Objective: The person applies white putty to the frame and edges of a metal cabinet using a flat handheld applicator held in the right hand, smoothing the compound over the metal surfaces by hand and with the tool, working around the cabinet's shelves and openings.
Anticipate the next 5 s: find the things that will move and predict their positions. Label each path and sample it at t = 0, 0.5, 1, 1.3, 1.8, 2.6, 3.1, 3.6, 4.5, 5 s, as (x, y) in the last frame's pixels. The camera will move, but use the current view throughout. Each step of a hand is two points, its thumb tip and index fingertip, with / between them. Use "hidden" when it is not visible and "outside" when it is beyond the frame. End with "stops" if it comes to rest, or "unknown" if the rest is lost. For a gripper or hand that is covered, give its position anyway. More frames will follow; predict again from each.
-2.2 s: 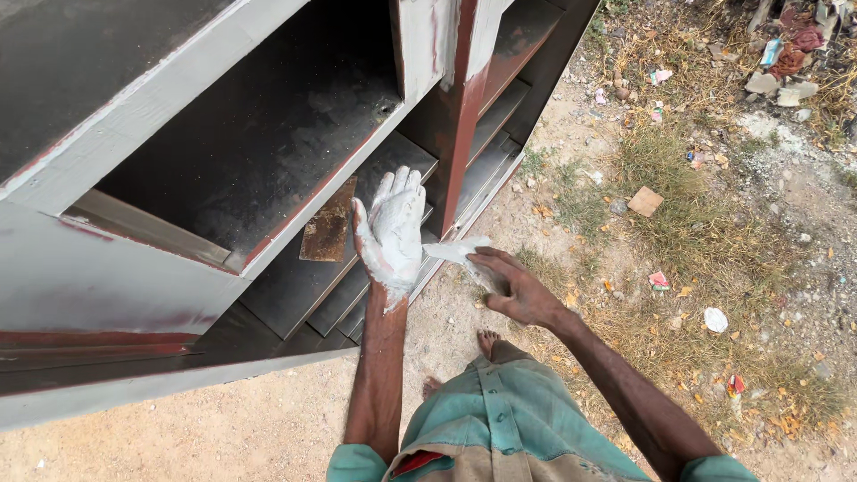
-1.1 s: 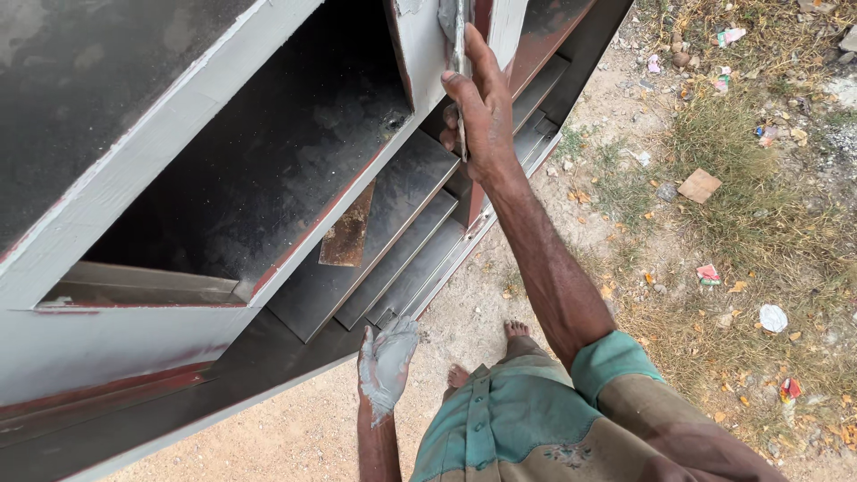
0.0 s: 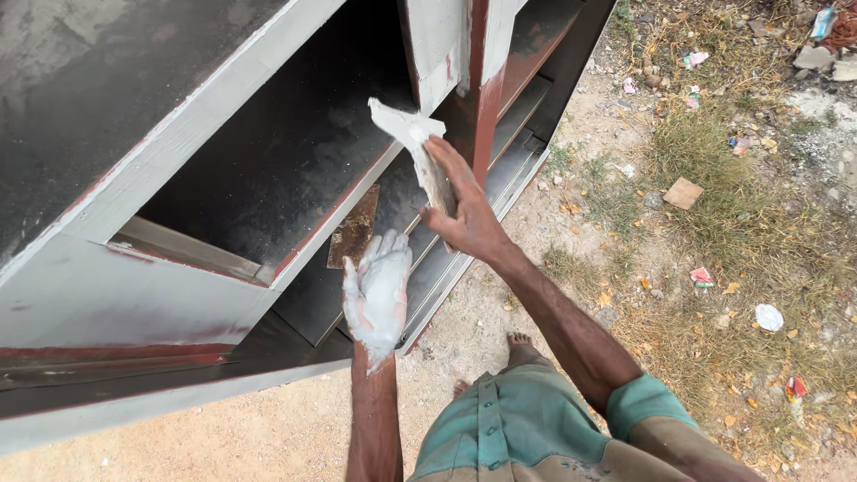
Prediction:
flat T-shaped putty applicator: (424, 158) (495, 269) (508, 264) (497, 177) (448, 125) (426, 135) (413, 146) (475, 256) (503, 129) (483, 177)
left hand: (343, 266)/(378, 240) (366, 224)/(408, 192) (382, 222)/(423, 218) (391, 306)/(424, 301) (377, 342)/(406, 333) (373, 351)/(401, 340) (359, 305)/(381, 287) (391, 251)/(432, 229) (361, 328)/(389, 299) (367, 300)/(394, 272)
right hand: (428, 217)/(432, 144) (505, 313)/(488, 258) (517, 274)/(498, 249) (506, 196)/(499, 164) (443, 143)/(460, 106) (413, 142)/(441, 112) (398, 166)/(423, 132) (490, 305)/(471, 252) (523, 131)/(499, 117) (501, 187)/(470, 178)

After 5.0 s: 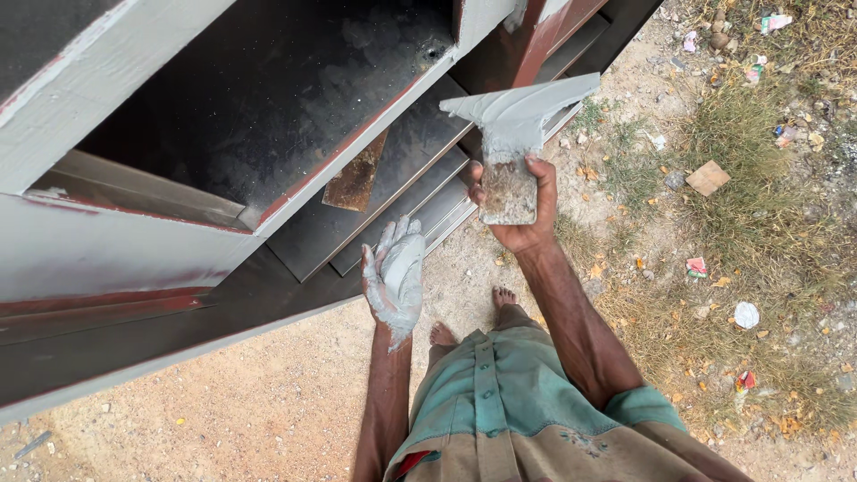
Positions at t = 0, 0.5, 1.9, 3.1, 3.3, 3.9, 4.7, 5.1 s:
flat T-shaped putty applicator: (513, 141) (557, 216) (505, 281) (492, 280) (492, 280) (488, 277) stops
left hand: (360, 250)/(393, 222) (381, 196)/(434, 164) (450, 227)/(508, 218) (426, 231)/(497, 217) (423, 231)/(493, 216) (424, 231)/(490, 219) (422, 222)/(485, 210) (423, 220)/(489, 210)
right hand: (531, 156)/(498, 138) (573, 232)/(549, 214) (538, 214)/(520, 220) unknown

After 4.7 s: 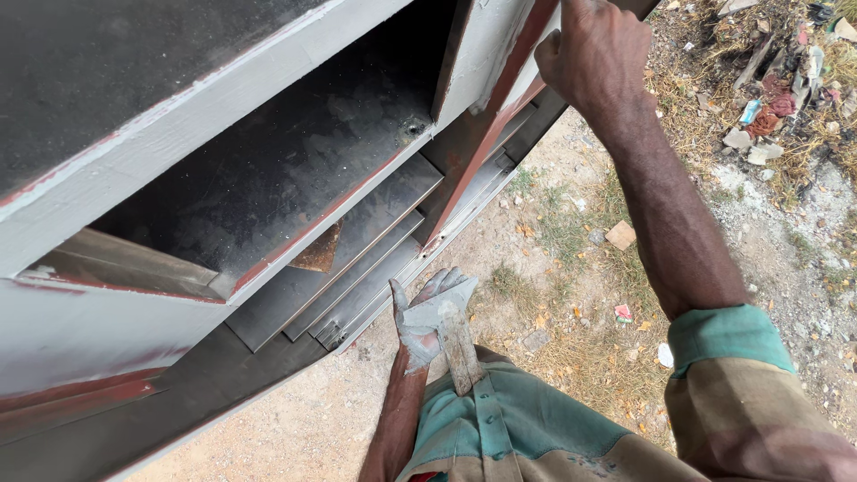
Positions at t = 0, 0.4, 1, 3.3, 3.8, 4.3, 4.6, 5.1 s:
flat T-shaped putty applicator: (451, 325) (454, 330) (470, 336) (449, 341) (442, 349) (436, 356) stops
left hand: (386, 282)/(447, 269) (389, 280)/(451, 268) (428, 280)/(471, 273) (383, 298)/(448, 288) (373, 311)/(438, 299) (367, 321)/(433, 307) stops
right hand: (570, 38)/outside (555, 51)/outside (510, 264)/(492, 252) unknown

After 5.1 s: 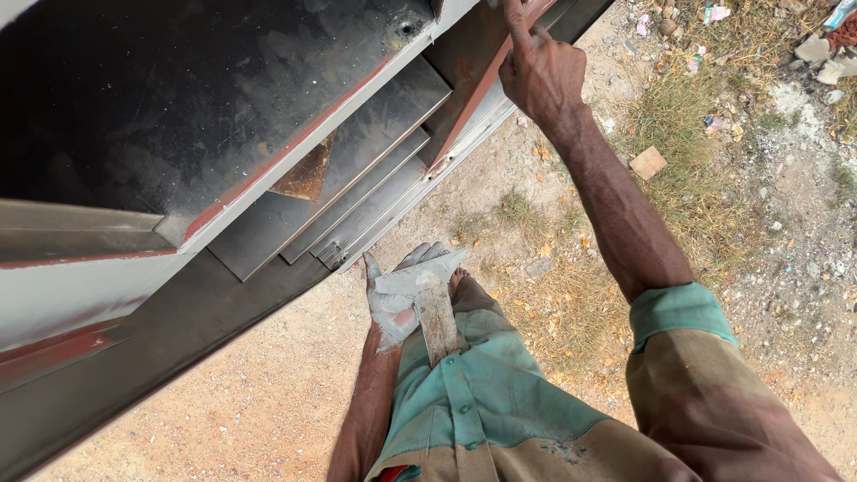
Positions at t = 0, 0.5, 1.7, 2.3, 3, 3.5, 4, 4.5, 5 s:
flat T-shaped putty applicator: (430, 293) hidden hidden (437, 284) (464, 303) (458, 300) (461, 292) (459, 293) (473, 298)
right hand: (514, 55)/outside (505, 100)/(526, 19) outside (509, 204)/(496, 161) (470, 309)/(463, 256) (461, 296)/(461, 261) (531, 247)/(466, 250) (516, 272)/(475, 262) (548, 214)/(508, 195)

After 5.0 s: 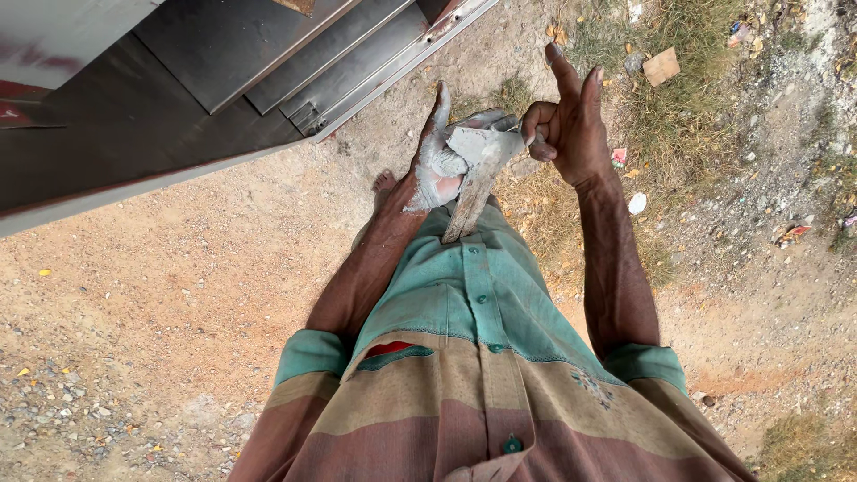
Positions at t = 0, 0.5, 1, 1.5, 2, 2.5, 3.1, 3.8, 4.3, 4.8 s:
flat T-shaped putty applicator: (482, 171) (485, 172) (483, 168) (488, 174) (488, 172) (485, 167) (479, 169) (466, 162) (467, 102) (612, 37)
left hand: (436, 89)/(505, 113) (443, 89)/(506, 116) (437, 88)/(509, 115) (449, 90)/(518, 120) (449, 89)/(514, 118) (438, 88)/(505, 113) (435, 86)/(499, 117) (415, 74)/(483, 96) (382, 23)/(459, 11) outside
right hand: (602, 72)/(548, 50) (528, 82)/(521, 49) (635, 64)/(546, 56) (605, 79)/(528, 76) (570, 73)/(538, 58) (612, 91)/(515, 97) (530, 141)/(519, 116) (480, 173)/(499, 133) (456, 181)/(471, 115) (625, 113)/(593, 65)

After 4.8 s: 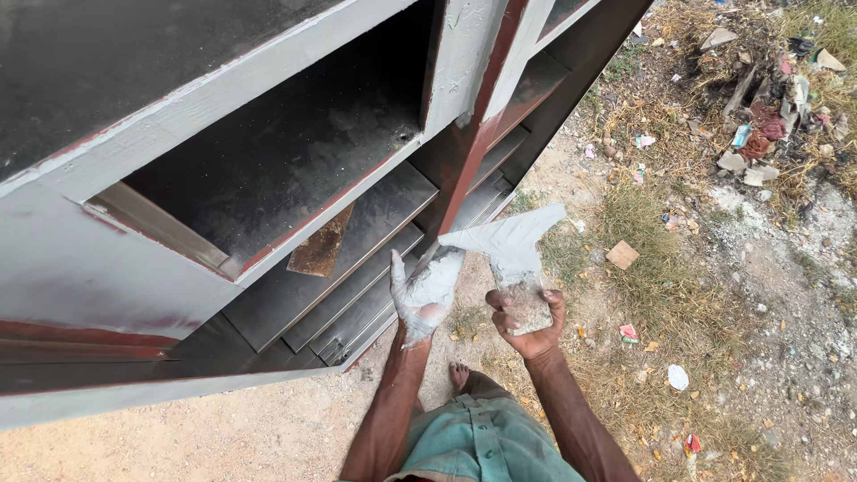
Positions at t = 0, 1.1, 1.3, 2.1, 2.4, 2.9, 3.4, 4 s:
flat T-shaped putty applicator: (513, 258) (437, 121) (365, 136) (558, 113) (532, 220) (481, 285) (433, 291) (491, 339)
left hand: (386, 249)/(442, 236) (365, 277)/(403, 256) (358, 287)/(394, 263) (382, 215)/(424, 178) (368, 220)/(419, 183) (424, 206)/(465, 216) (374, 265)/(428, 241) (448, 279)/(491, 274)
right hand: (543, 300)/(509, 275) (482, 174)/(462, 114) (441, 168)/(392, 117) (565, 163)/(535, 121) (545, 234)/(516, 217) (508, 265)/(467, 273) (466, 341)/(448, 291) (486, 277)/(476, 293)

